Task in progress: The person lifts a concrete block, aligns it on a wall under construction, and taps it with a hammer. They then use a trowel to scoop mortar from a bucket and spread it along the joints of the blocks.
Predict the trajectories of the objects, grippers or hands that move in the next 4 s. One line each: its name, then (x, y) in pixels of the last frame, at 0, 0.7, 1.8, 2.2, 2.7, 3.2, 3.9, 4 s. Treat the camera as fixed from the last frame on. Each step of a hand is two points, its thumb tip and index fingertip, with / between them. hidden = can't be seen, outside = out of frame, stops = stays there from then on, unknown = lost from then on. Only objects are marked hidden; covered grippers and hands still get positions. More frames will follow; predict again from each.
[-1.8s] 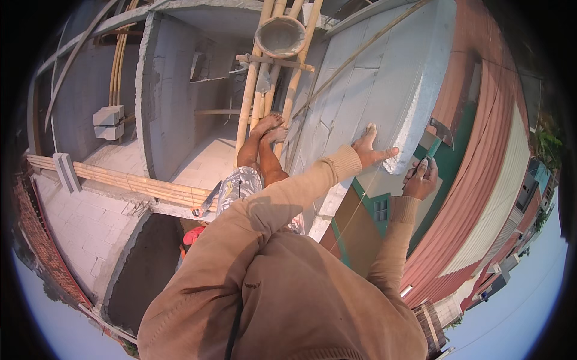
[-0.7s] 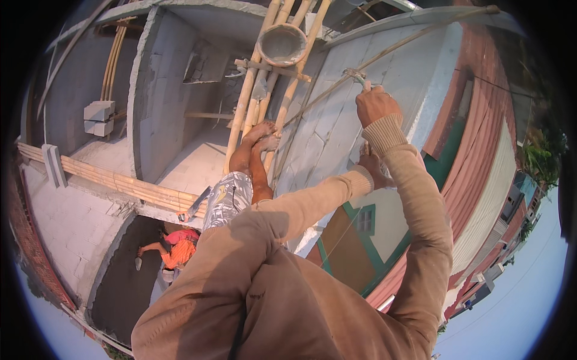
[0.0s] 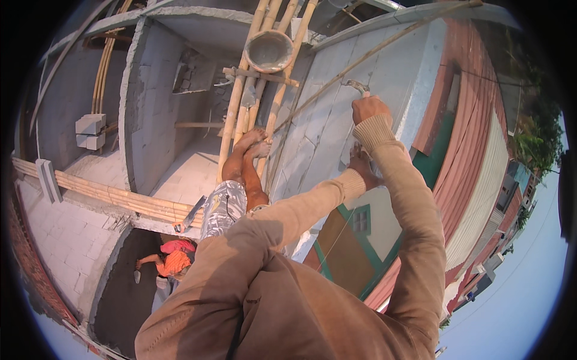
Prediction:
claw hammer with green handle: (362, 89) (362, 81) (386, 174) (379, 179) (386, 172) (437, 93) (452, 55) (455, 57)
left hand: (389, 181)/(371, 139) (381, 179)/(359, 143) (395, 123)/(380, 108) (392, 116)/(374, 104) (389, 123)/(372, 110) (397, 108)/(380, 88) (370, 100)/(362, 76) (371, 100)/(362, 77)
right hand: (359, 105)/(362, 107) (372, 109)/(377, 106) (374, 192)/(378, 194) (367, 194)/(370, 197) (377, 186)/(377, 191) (428, 105)/(430, 112) (438, 74)/(434, 80) (437, 74)/(434, 81)

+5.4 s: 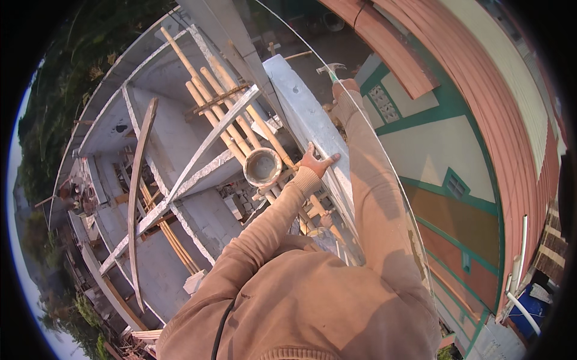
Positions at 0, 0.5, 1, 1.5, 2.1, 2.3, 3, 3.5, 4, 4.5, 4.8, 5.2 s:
claw hammer with green handle: (334, 76) (328, 102) (328, 98) (324, 93) (299, 62) (298, 64) (337, 81) (365, 175) (375, 190) (399, 200) (388, 201) (375, 198)
left hand: (338, 157)/(311, 146) (341, 156)/(311, 142) (331, 119)/(309, 122) (330, 118)/(313, 126) (329, 120)/(310, 125) (329, 122)/(310, 126) (329, 114)/(321, 124) (330, 111)/(318, 116) (329, 108)/(320, 113) (327, 107)/(318, 109) (321, 102)/(317, 104) (324, 102)/(322, 103)
right hand: (338, 84)/(342, 88) (331, 100)/(332, 104) (330, 100)/(330, 103) (328, 96)/(332, 96) (318, 80)/(316, 62) (310, 82)/(314, 66) (342, 113)/(350, 99) (369, 190)/(380, 185) (372, 211)/(381, 208) (382, 220)/(389, 216) (381, 224)/(390, 221) (374, 221)/(383, 219)

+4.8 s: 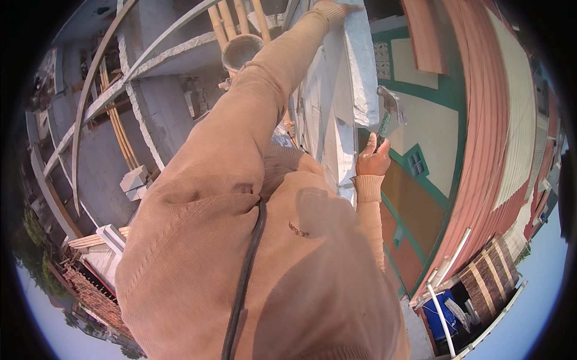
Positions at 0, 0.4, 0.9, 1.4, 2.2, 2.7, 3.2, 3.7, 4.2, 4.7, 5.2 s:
claw hammer with green handle: (386, 120) (371, 112) (405, 147) (384, 127) (377, 120) (395, 115) (400, 84) (427, 28) outside outside outside
left hand: (359, 0)/(349, 3) (360, 3)/(354, 5) (361, 68)/(343, 61) (355, 68)/(339, 55) (365, 72)/(347, 64) (363, 77)/(345, 69) (357, 69)/(330, 57) (361, 73)/(336, 59) (364, 75)/(337, 58) (369, 78)/(342, 62) (371, 79)/(344, 64)
right hand: (372, 139)/(379, 141) (363, 134)/(371, 137) (388, 154)/(390, 157) (374, 145)/(377, 145) (370, 137)/(375, 139) (382, 137)/(385, 137) (387, 108)/(396, 108) (402, 45)/(406, 52) (388, 9)/(397, 20) (380, 4)/(394, 13) outside/(392, 1)

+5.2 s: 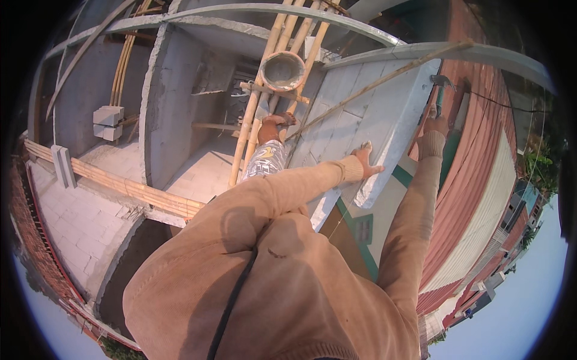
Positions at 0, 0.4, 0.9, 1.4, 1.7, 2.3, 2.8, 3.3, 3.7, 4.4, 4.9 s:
claw hammer with green handle: (440, 94) (435, 103) (421, 147) (411, 195) (380, 193) (395, 215) (397, 194) (401, 158) (409, 128) (476, 111) (423, 184)
left hand: (382, 171)/(366, 144) (382, 173)/(363, 148) (377, 176)/(356, 158) (395, 144)/(376, 127) (391, 142)/(375, 128) (392, 135)/(374, 121) (392, 122)/(373, 113) (383, 99)/(371, 102) (384, 109)/(372, 111) (388, 156)/(366, 129) (310, 127)/(300, 121)
right hand: (439, 105)/(437, 117) (430, 117)/(433, 129) (413, 162)/(408, 170) (392, 203)/(388, 207) (368, 212)/(370, 219) (373, 216)/(373, 217) (380, 200)/(383, 203) (391, 175)/(394, 180) (402, 150)/(407, 155) (448, 110)/(448, 118) (407, 174)/(405, 175)

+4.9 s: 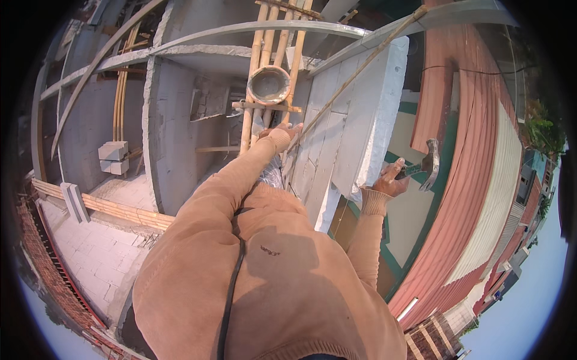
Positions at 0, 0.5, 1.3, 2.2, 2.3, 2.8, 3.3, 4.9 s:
claw hammer with green handle: (417, 168) (331, 228) (312, 234) (312, 252) (309, 251) (301, 248) (297, 242) (266, 246)
left hand: (301, 132)/(292, 127) (244, 152)/(243, 141) (243, 165)/(235, 163) (361, 151)/(346, 131) (367, 149)/(347, 126) (355, 139)/(343, 132) (359, 144)/(342, 141) (282, 173)/(283, 164)
right hand: (399, 161)/(399, 162) (323, 231)/(330, 228) (305, 240)/(309, 239) (305, 259)/(305, 257) (302, 259)/(303, 257) (295, 255)/(289, 261) (290, 250)/(289, 249) (261, 249)/(255, 252)

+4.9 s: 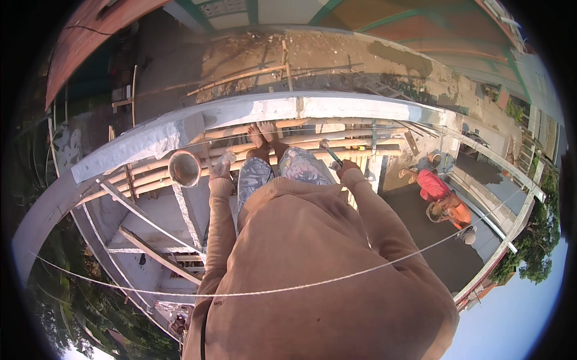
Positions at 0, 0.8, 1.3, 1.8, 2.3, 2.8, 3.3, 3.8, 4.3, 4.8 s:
claw hammer with green handle: (332, 154) (309, 118) (314, 119) (305, 113) (312, 108) (311, 117) (304, 122) (323, 139) (318, 196) (341, 173)
left hand: (231, 166)/(226, 162) (214, 169)/(210, 171) (210, 171)/(206, 170) (204, 174)/(208, 164) (210, 170)/(207, 162) (206, 168)/(207, 162) (210, 150)/(208, 154) (219, 145)/(215, 147) (252, 138)/(244, 136) (297, 129)/(285, 123)
right hand: (333, 163)/(341, 166) (310, 127)/(314, 135) (308, 132)/(316, 132) (302, 129)/(311, 129) (308, 121)/(315, 124) (307, 132)/(314, 134) (301, 137)/(308, 137) (313, 154)/(319, 157) (303, 204)/(301, 203) (333, 181)/(329, 183)

